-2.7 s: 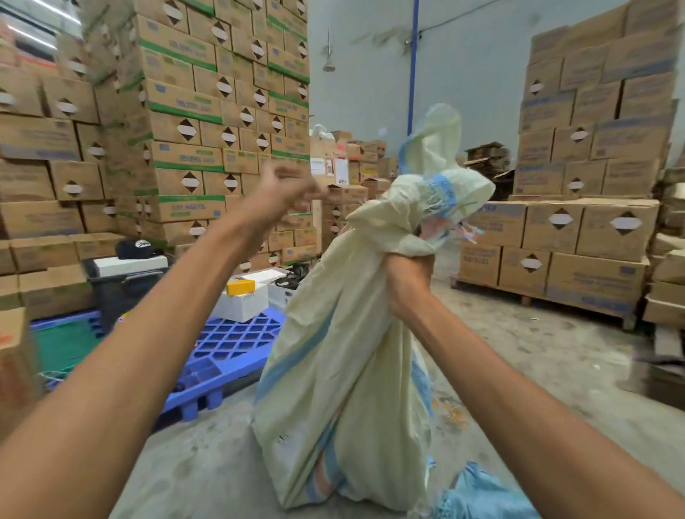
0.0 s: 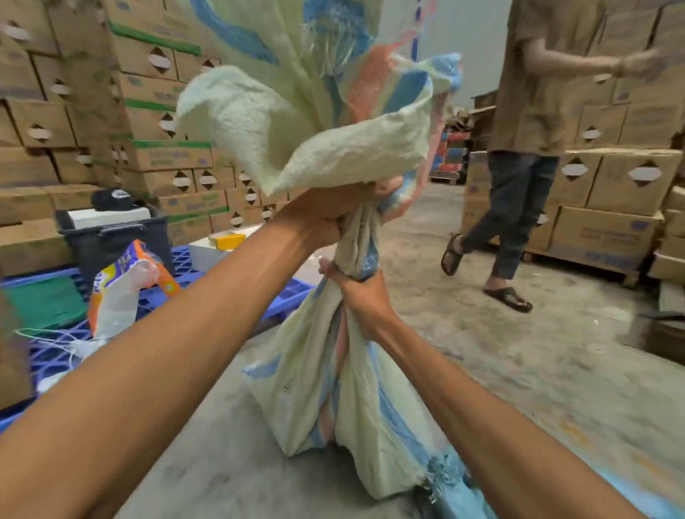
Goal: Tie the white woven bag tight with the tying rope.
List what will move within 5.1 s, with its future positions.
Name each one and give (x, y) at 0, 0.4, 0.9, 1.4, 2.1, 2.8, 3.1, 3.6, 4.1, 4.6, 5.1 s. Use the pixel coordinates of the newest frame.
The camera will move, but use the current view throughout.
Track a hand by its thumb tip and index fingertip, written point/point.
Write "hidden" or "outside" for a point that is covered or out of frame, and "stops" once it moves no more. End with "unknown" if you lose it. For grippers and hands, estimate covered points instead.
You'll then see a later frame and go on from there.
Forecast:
white woven bag with blue and red stripes: (345, 332) (363, 375) (442, 514) outside outside outside outside (383, 484) (379, 487) (357, 499) outside
thin dark tying rope: hidden hidden hidden hidden outside outside outside (491, 453) (480, 427) (412, 471) (372, 462)
left hand: (398, 190)/(399, 184) (397, 366)/(375, 309) (517, 389)/(493, 374) (572, 449)/(545, 434) (578, 509)/(549, 504) (544, 458)/(538, 457) (469, 390)/(466, 394) (412, 350)/(401, 330) (423, 357)/(386, 341) (404, 363)/(349, 363) (324, 410)/(315, 419)
right hand: (317, 265)/(328, 266) (346, 231)/(356, 234) (438, 260)/(452, 261) outside outside outside (570, 405)/(566, 417) (421, 384)/(422, 388) (419, 367)/(421, 373) (383, 407)/(382, 412) (346, 403)/(340, 407)

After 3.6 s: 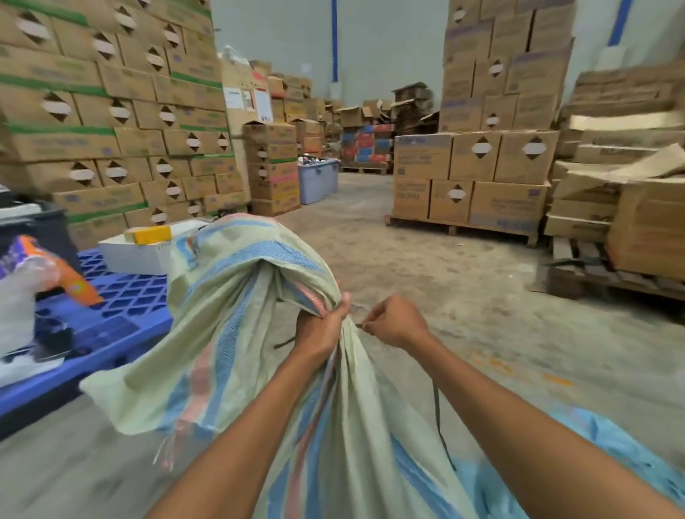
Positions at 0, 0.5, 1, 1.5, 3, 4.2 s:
white woven bag with blue and red stripes: (332, 412) (328, 413) (308, 438) (290, 480) (351, 485) (351, 485)
thin dark tying rope: (430, 375) (419, 352) (361, 401) (322, 402) (392, 369) (386, 366)
left hand: (351, 292)/(340, 279) (361, 292)/(326, 292) (344, 302)/(292, 321) (267, 362)/(258, 373) (380, 350)/(384, 329) (383, 318)/(361, 360)
right hand: (364, 327)/(365, 331) (360, 309)/(362, 315) (327, 345)/(326, 349) (290, 351)/(284, 355) (395, 367)/(393, 366) (383, 356)/(390, 358)

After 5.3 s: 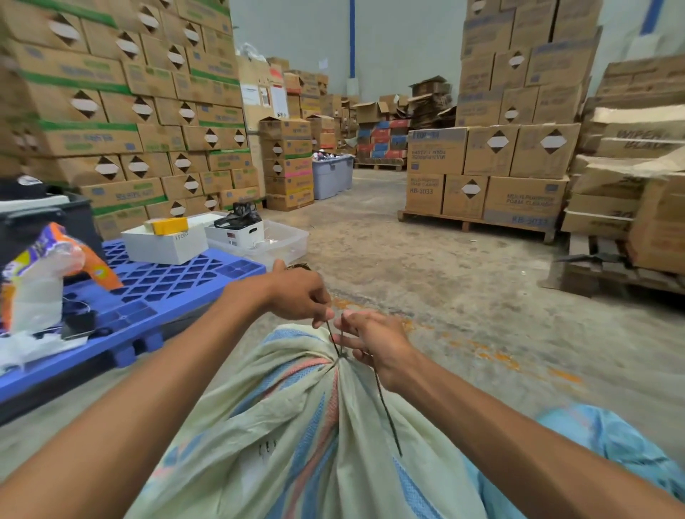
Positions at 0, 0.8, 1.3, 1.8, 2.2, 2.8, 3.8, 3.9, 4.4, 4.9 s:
white woven bag with blue and red stripes: (316, 439) (316, 439) (316, 439) (316, 439) (316, 439) (316, 439) (350, 449) (350, 442) (352, 474) (353, 449)
thin dark tying rope: (342, 354) (341, 354) (361, 352) (361, 357) (351, 356) (346, 370) (394, 340) stops
left hand: (335, 305)/(315, 318) (337, 300)/(318, 310) (345, 341)/(364, 353) (355, 356)/(359, 358) (354, 336)/(355, 356) (328, 343)/(324, 345) (314, 370)/(308, 336) (324, 361)/(321, 321) (360, 412)/(354, 412) (336, 356)/(346, 342)
right hand: (345, 316)/(339, 316) (342, 343)/(350, 317) (359, 331)/(383, 321) (365, 350)/(377, 337) (367, 338)/(354, 340) (360, 388)/(357, 399) (406, 385)/(401, 395) (396, 385)/(398, 397) (435, 440)/(444, 436) (393, 400)/(396, 401)

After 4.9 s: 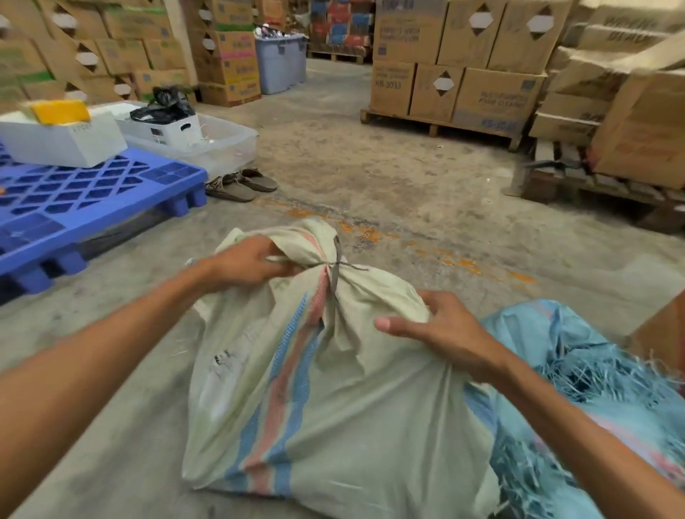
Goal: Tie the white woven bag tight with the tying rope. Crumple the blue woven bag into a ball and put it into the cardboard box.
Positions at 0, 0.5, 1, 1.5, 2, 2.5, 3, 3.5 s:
white woven bag with blue and red stripes: (332, 375) (358, 297) (368, 318) (360, 318) (357, 322) (357, 315) (331, 309) (331, 309)
frayed blue woven bag: (578, 407) (578, 407) (578, 407) (578, 407) (578, 407) (578, 407) (578, 407) (607, 352)
left hand: (303, 270)/(314, 253) (340, 192)/(327, 202) (352, 248)/(357, 238) (317, 276)/(323, 276) (294, 250)/(295, 255) (299, 327)/(270, 285) (419, 274)/(393, 246) (529, 326)/(485, 285)
right hand: (379, 317)/(379, 317) (420, 209)/(426, 220) (427, 278)/(441, 274) (346, 301)/(355, 272) (370, 308)/(386, 295) (341, 313)/(357, 280) (515, 279)/(522, 258) (589, 362)/(639, 342)

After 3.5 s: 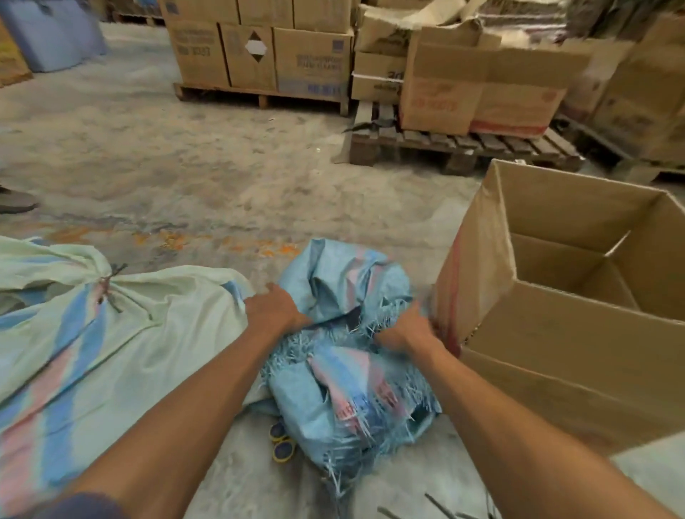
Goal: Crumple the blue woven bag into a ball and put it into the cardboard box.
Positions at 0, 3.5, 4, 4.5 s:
frayed blue woven bag: (345, 348) (343, 108) (339, 87) (336, 71)
right hand: (377, 337)/(419, 300) outside unknown

